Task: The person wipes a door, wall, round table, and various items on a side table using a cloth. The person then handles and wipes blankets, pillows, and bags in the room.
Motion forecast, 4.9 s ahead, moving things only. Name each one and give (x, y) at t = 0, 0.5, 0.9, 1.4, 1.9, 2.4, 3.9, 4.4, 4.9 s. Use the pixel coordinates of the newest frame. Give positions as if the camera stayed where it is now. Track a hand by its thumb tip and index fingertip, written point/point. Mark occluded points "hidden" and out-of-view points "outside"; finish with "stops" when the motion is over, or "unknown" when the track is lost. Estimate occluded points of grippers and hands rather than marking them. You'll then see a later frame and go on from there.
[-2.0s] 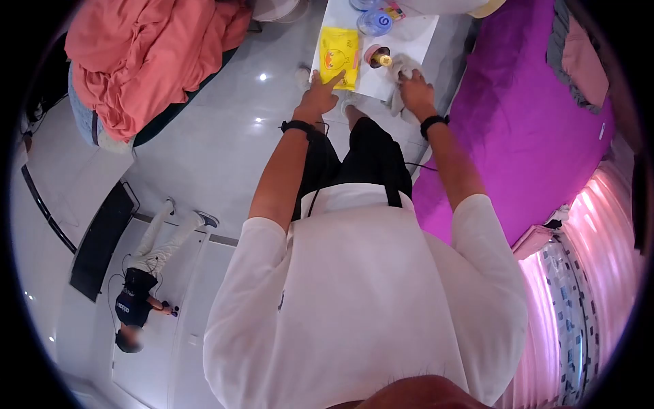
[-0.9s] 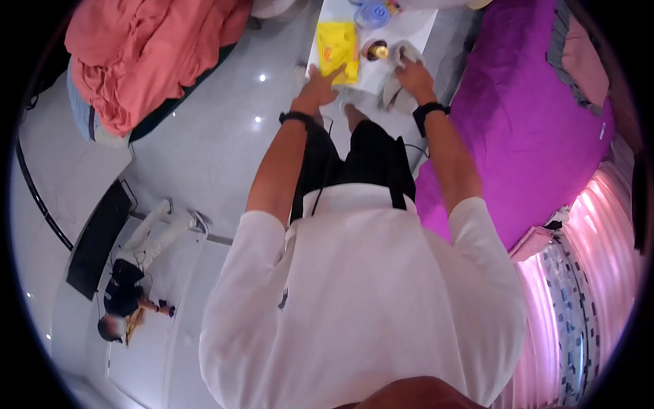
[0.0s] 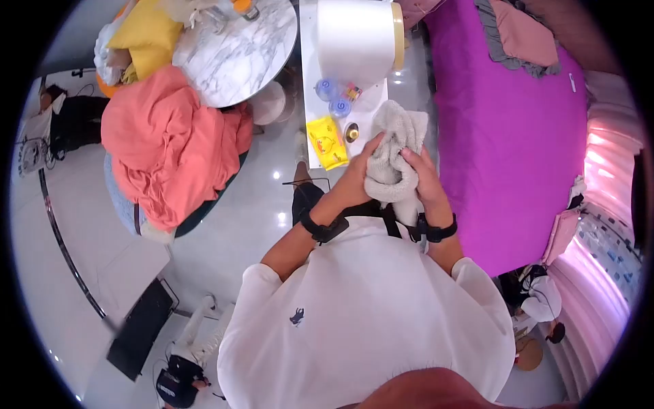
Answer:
light gray cleaning cloth: (394, 153) (355, 22) (393, 21) (348, 20) (346, 28) (331, 18) (339, 13) (377, 40) (374, 47)
left hand: (394, 187)/(383, 130) (335, 15)/outside (383, 30)/outside (319, 23)/outside (326, 51)/outside stops
right hand: (399, 152)/(392, 133) (371, 47)/(396, 27) (373, 54)/(401, 33) (351, 50)/(357, 20) (340, 43)/(369, 16) (335, 39)/(339, 12) (345, 45)/(337, 15) (357, 67)/(384, 32) (357, 50)/(372, 40)

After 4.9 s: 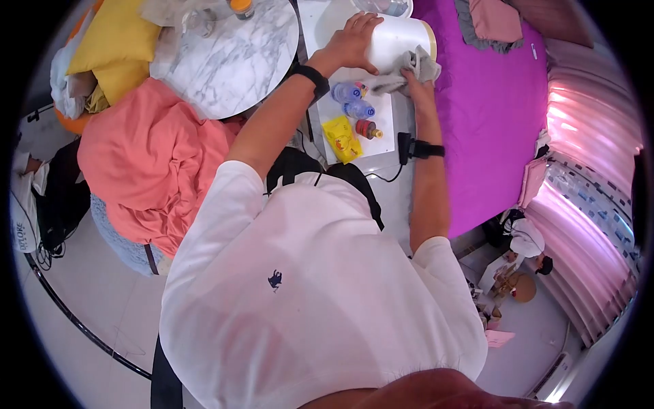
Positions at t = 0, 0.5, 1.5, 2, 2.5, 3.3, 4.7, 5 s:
light gray cleaning cloth: (414, 70) (409, 68) (306, 129) (246, 113) (208, 108) (261, 46) (204, 86) (209, 87)
coral pink blanket: (153, 164) (153, 164) (153, 164) (153, 164) (153, 164) (153, 164) (158, 141) (154, 141)
left hand: (373, 68)/(381, 20) (361, 105)/(371, 61) (301, 148)/(295, 131) (239, 135)/(232, 118) (219, 130)/(205, 117) (224, 129)/(208, 114) (177, 130)/(163, 138) (179, 122)/(168, 129)
right hand: (402, 72)/(409, 60) (411, 68)/(413, 63) (303, 132)/(312, 129) (253, 122)/(251, 103) (216, 118)/(207, 111) (262, 58)/(264, 46) (215, 88)/(209, 82) (265, 41)/(265, 31)

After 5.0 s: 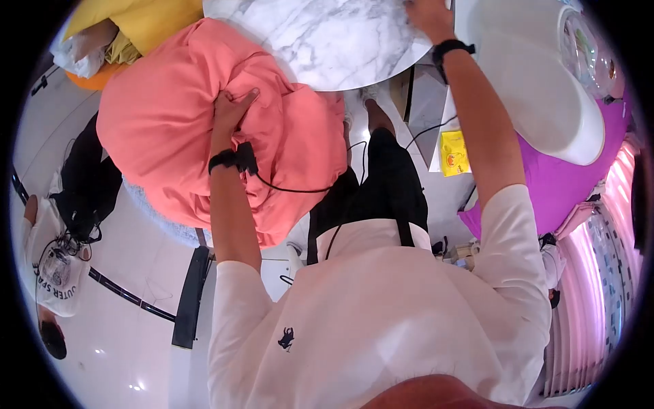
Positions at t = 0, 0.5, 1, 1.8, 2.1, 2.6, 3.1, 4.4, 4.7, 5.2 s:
light gray cleaning cloth: (309, 47) (323, 52) (405, 9) (274, 42) (346, 10) (373, 40) (288, 67) (351, 58) (335, 106) (397, 122)
coral pink blanket: (220, 128) (214, 129) (214, 133) (217, 128) (214, 123) (216, 132) (217, 133) (222, 144) (214, 152) (192, 211)
left hand: (256, 90)/(235, 95) (260, 87)/(240, 82) (264, 89)/(243, 78) (263, 90)/(237, 81) (265, 90)/(239, 82) (266, 90)/(242, 83) (264, 88)/(243, 77) (265, 86)/(238, 81) (261, 99)/(238, 97) (224, 182)/(222, 173)
right hand: (410, 10)/outside (324, 68)/(333, 41) outside (268, 39)/(263, 17) (342, 10)/outside (366, 42)/(376, 31) (290, 67)/(285, 52) (346, 58)/(360, 44) (339, 105)/(330, 79) (398, 125)/(396, 108)

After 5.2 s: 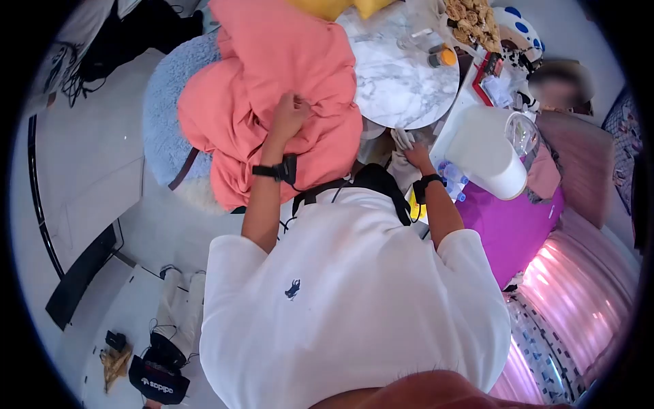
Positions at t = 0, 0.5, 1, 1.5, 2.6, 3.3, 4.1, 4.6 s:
light gray cleaning cloth: (404, 151) (392, 150) (402, 155) (405, 104) (434, 105) (425, 86) (404, 80) (369, 96)
coral pink blanket: (278, 102) (269, 121) (292, 100) (293, 96) (291, 84) (290, 76) stops
left hand: (309, 107)/(304, 105) (279, 109)/(247, 103) (252, 108)/(238, 116) (229, 108)/(208, 110) (325, 78)/(311, 80) (366, 103)/(349, 62) (361, 101)/(348, 64) (358, 98)/(350, 63)
right hand: (406, 152)/(405, 144) (398, 148)/(395, 140) (405, 146)/(412, 132) (392, 110)/(395, 95) (429, 106)/(439, 96) (428, 99)/(429, 90) (403, 95)/(406, 78) (373, 116)/(369, 104)

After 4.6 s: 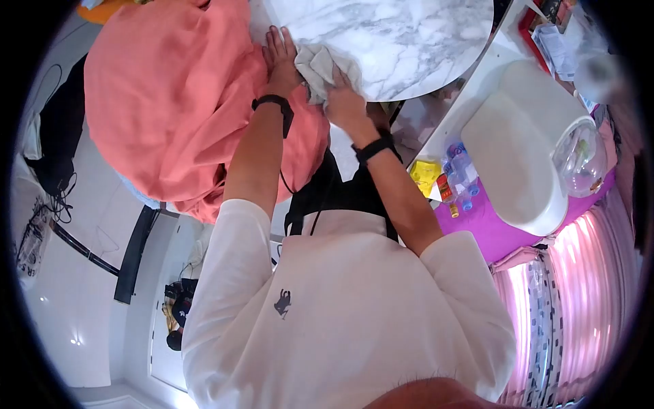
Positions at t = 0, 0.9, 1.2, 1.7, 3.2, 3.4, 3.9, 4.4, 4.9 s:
light gray cleaning cloth: (325, 70) (398, 44) (420, 44) (325, 51) (340, 71) (348, 136) (316, 213) (270, 248) (190, 236)
left hand: (315, 71)/(283, 28) (324, 69)/(282, 30) (314, 58)/(289, 32) (336, 67)/(311, 28) (332, 83)/(321, 76) (344, 132)/(340, 121) (335, 212)/(336, 192) (279, 251)/(259, 244) (194, 234)/(179, 237)
right hand: (333, 102)/(327, 82) (398, 71)/(401, 52) (405, 62)/(411, 59) (375, 66)/(387, 44) (408, 76)/(402, 46) (354, 152)/(342, 111) (340, 191)/(329, 178) (278, 250)/(268, 231) (209, 258)/(196, 246)

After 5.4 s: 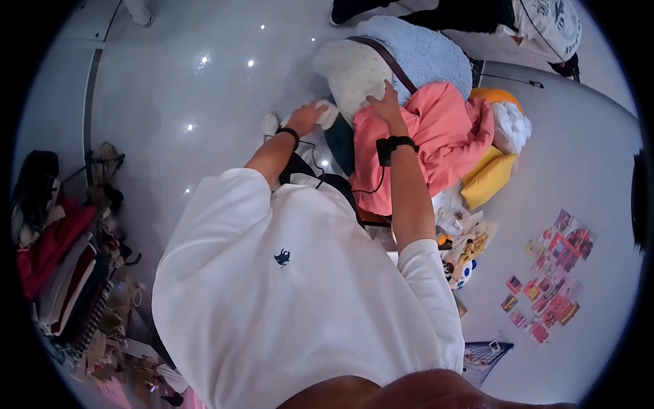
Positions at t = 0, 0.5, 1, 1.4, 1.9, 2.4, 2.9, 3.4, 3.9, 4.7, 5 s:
light gray cleaning cloth: (326, 113) (335, 117) (331, 110) (347, 119) (335, 129) (340, 135) (350, 121) (367, 59) (323, 81) (321, 126) (319, 133)
brown leather belt: (388, 59) (379, 49) (350, 68) (351, 84) (370, 75) (374, 85) (377, 37) (370, 46) (373, 51) (379, 64) (384, 71)
left hand: (315, 124)/(329, 107) (334, 128)/(342, 106) (329, 115)/(335, 101) (341, 129)/(349, 112) (330, 146)/(332, 131) (339, 143)/(342, 136) (340, 130)/(345, 119) (349, 77)/(352, 71) (320, 89)/(320, 86) (334, 114)/(330, 114) (330, 136)/(327, 127)
right hand: (365, 98)/(384, 80) (367, 81)/(375, 71) (364, 97)/(366, 83) (363, 97)/(370, 88) (371, 80)/(380, 73) (356, 79)/(360, 73) (380, 58)/(388, 55) (376, 56)/(385, 55) (377, 55)/(387, 57) (378, 56)/(386, 52) (333, 143)/(334, 125)

